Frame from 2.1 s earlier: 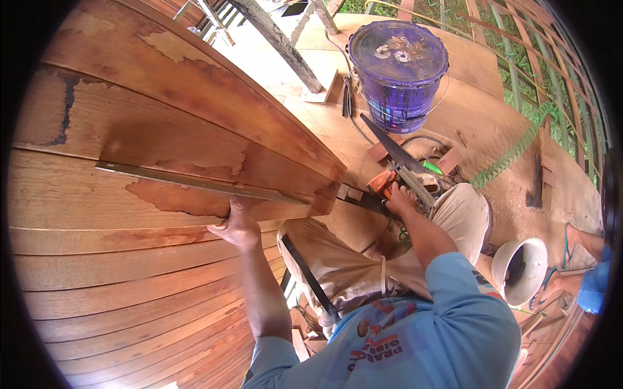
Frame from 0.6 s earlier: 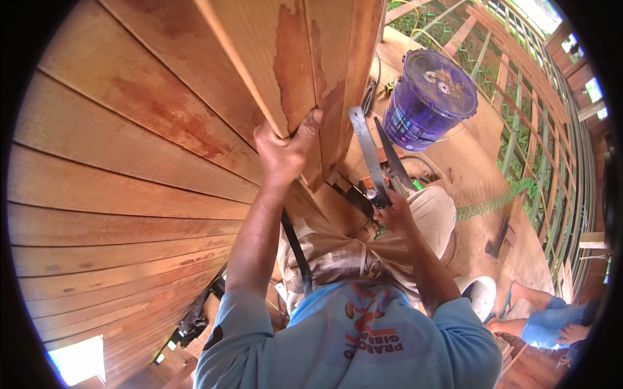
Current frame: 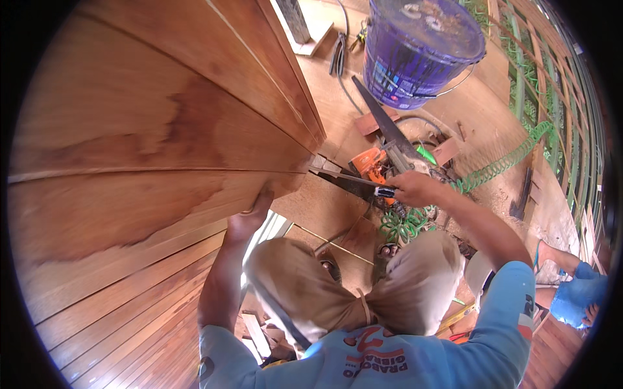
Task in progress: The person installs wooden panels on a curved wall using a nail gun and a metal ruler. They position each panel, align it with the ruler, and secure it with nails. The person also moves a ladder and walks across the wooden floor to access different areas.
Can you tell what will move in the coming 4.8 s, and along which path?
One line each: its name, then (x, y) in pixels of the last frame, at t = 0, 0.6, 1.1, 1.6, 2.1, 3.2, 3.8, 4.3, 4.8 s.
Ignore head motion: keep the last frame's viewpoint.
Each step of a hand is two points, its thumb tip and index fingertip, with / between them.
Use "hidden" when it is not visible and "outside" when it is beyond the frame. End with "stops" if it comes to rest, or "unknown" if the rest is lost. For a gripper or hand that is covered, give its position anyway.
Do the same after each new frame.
orange nail gun: (375, 165) (375, 165) (375, 165) (375, 165) (375, 165) (375, 165) (376, 169) (403, 173) (343, 215)
small black lighter-like device with silver cap: (386, 193) (360, 204) (355, 201) (354, 207) (355, 207) (380, 186) (373, 189) (407, 187) (338, 224)
left hand: (267, 186)/(264, 177) (293, 185)/(284, 170) (298, 186)/(290, 171) (297, 182)/(288, 171) (297, 181)/(286, 173) (297, 183)/(282, 168) (298, 181)/(288, 169) (299, 181)/(288, 168) (298, 181)/(287, 164)
right hand: (395, 195)/(391, 190) (368, 207)/(361, 198) (364, 203)/(358, 196) (361, 207)/(357, 200) (355, 207)/(351, 191) (389, 185)/(388, 169) (381, 187)/(386, 159) (409, 189)/(413, 160) (340, 228)/(338, 217)

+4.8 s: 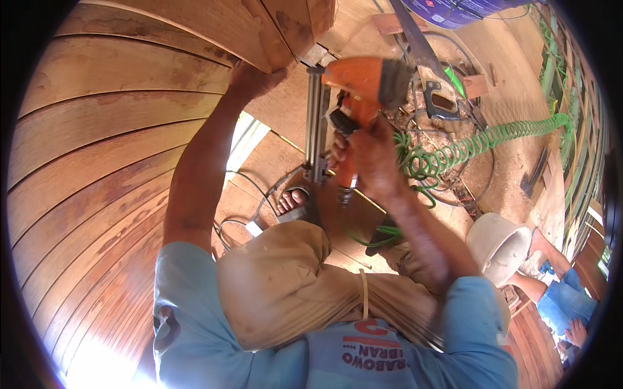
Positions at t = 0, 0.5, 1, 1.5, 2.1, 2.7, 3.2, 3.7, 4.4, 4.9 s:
orange nail gun: (358, 99) (328, 109) (322, 107) (326, 99) (317, 104) (308, 115) (307, 109) stops
small black lighter-like device with silver cap: (343, 122) (318, 123) (314, 124) (314, 116) (302, 115) (319, 116) (319, 110) stops
left hand: (284, 75)/(273, 54) (286, 72)/(273, 57) (278, 59)/(273, 46) (275, 65)/(270, 52) (279, 61)/(273, 52) (277, 60)/(271, 53) (280, 60)/(273, 55) (279, 60)/(270, 53) stops
right hand: (346, 127)/(344, 112) (317, 130)/(317, 115) (313, 131)/(312, 120) (312, 117)/(310, 112) (301, 116)/(300, 111) (314, 125)/(307, 132) (318, 117)/(308, 121) (313, 114)/(307, 122) (318, 114)/(303, 99) (317, 114)/(299, 98)

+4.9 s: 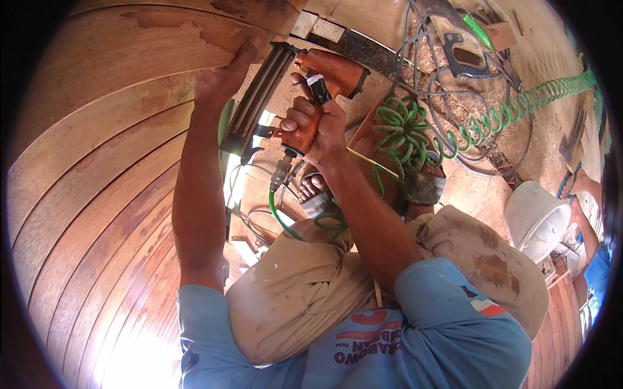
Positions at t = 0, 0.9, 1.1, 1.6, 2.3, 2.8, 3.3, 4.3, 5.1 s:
metal ruler: hidden hidden (311, 47) (344, 53) (335, 46) (341, 51) (412, 58) (395, 38) (396, 34)
orange nail gun: (310, 89) (317, 96) (318, 108) (331, 106) (327, 113) stops
small black lighter-like device with silver cap: (318, 88) (322, 99) (321, 113) (327, 119) (381, 103) (391, 96) (445, 120) (439, 81) (412, 89)
left hand: (253, 42)/(250, 36) (252, 50)/(239, 35) (256, 47)/(243, 37) (271, 49)/(257, 40) (273, 48)/(257, 40) (273, 49)/(252, 44) (274, 52)/(253, 42) (267, 64)/(255, 53) (81, 56)/(81, 48)
right hand: (318, 93)/(294, 79) (318, 102)/(301, 91) (321, 121)/(303, 111) (326, 124)/(328, 126) (388, 106)/(377, 87) (397, 101)/(384, 88) (443, 122)/(439, 89) (450, 87)/(445, 65) (426, 92)/(411, 73)

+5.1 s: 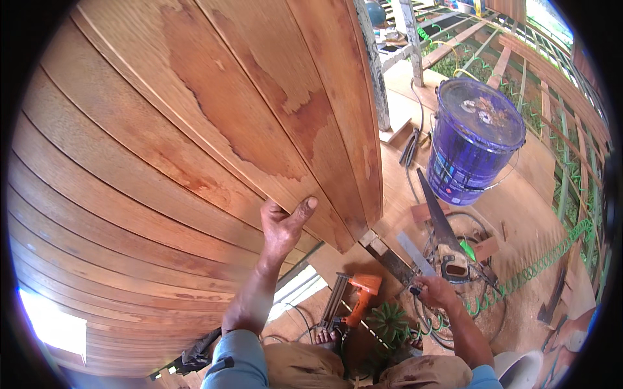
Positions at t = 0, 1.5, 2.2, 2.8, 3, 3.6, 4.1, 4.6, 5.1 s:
orange nail gun: (359, 295) (359, 295) (359, 295) (364, 290) (379, 287) (474, 260) (493, 249) (492, 255) (492, 255)
small black lighter-like device with silver cap: (415, 290) hidden (374, 307) (374, 314) (385, 308) (460, 290) (500, 251) (489, 284) (456, 371)
left hand: (313, 204)/(311, 198) (315, 219)/(311, 209) (333, 309)/(322, 296) (339, 309)/(336, 305) (351, 309)/(352, 304) (363, 290)/(358, 290) (332, 280)/(326, 275) (322, 279)/(316, 277) (199, 279)/(206, 273)
right hand: (422, 292)/(417, 280) (372, 291)/(369, 294) (376, 309)/(371, 308) (376, 315)/(370, 317) (383, 308)/(376, 306) (473, 268)/(473, 264) (500, 251)/(496, 254) (482, 292)/(481, 296) (454, 370)/(449, 376)

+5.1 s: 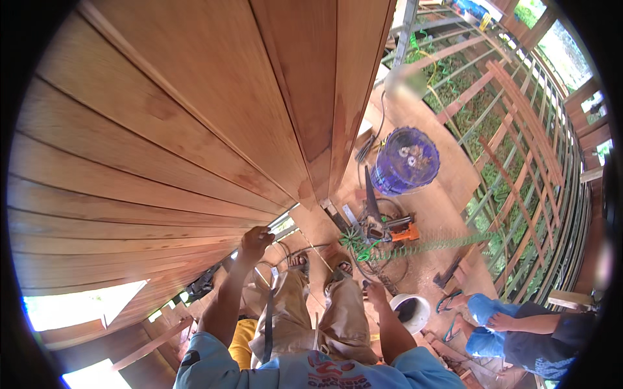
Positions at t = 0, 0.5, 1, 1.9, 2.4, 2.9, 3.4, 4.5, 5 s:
small black lighter-like device with silver cap: (367, 285) (448, 323) hidden hidden hidden (539, 313) (547, 141) (466, 74) (470, 82)
left hand: (272, 234)/(268, 231) (251, 79)/(248, 61) (282, 54)/(280, 54) (238, 87)/(227, 76) (322, 219)/(314, 218) (412, 189)/(399, 185) (440, 141)/(430, 141) (471, 179)/(468, 183) (445, 186)/(440, 189)
right hand: (366, 284)/(364, 288) (451, 319)/(438, 307) unknown

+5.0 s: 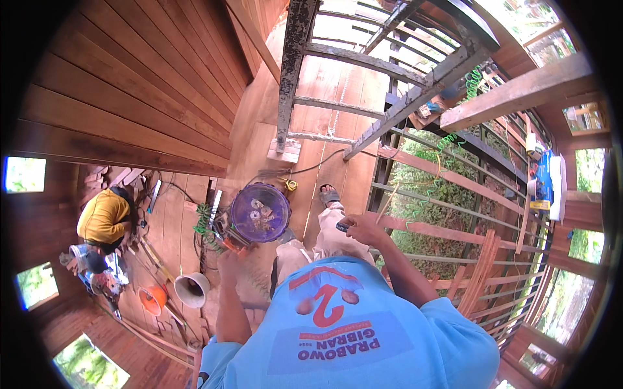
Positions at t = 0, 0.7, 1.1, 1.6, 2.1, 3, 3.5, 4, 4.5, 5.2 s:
small black lighter-like device with silver cap: (343, 228) (377, 182) (359, 180) (327, 151) (325, 151) (338, 194) (338, 185) (302, 194) (290, 193) (276, 182)
purple lidded bucket: (260, 213) (260, 213) (260, 213) (260, 213) (263, 214) (256, 234) (257, 264) stops
yellow tape measure: (290, 185) (290, 185) (290, 185) (290, 185) (290, 185) (290, 185) (290, 185) (290, 185) (289, 186) (254, 155)
left hand: (236, 253)/(235, 250) (289, 254)/(285, 255) (277, 256)/(273, 257) (267, 254)/(259, 255) (257, 242)/(257, 244) (243, 260)/(243, 259) (251, 294)/(250, 292) (291, 285)/(289, 286) (325, 208)/(326, 207) (309, 203)/(310, 202)
right hand: (347, 228)/(342, 226) (379, 185)/(377, 185) (361, 179)/(360, 180) (332, 147)/(331, 131) (325, 149)/(324, 135) (337, 194)/(336, 189) (338, 184)/(335, 180) (303, 193)/(301, 181) (290, 192)/(289, 178) (277, 178)/(272, 165)

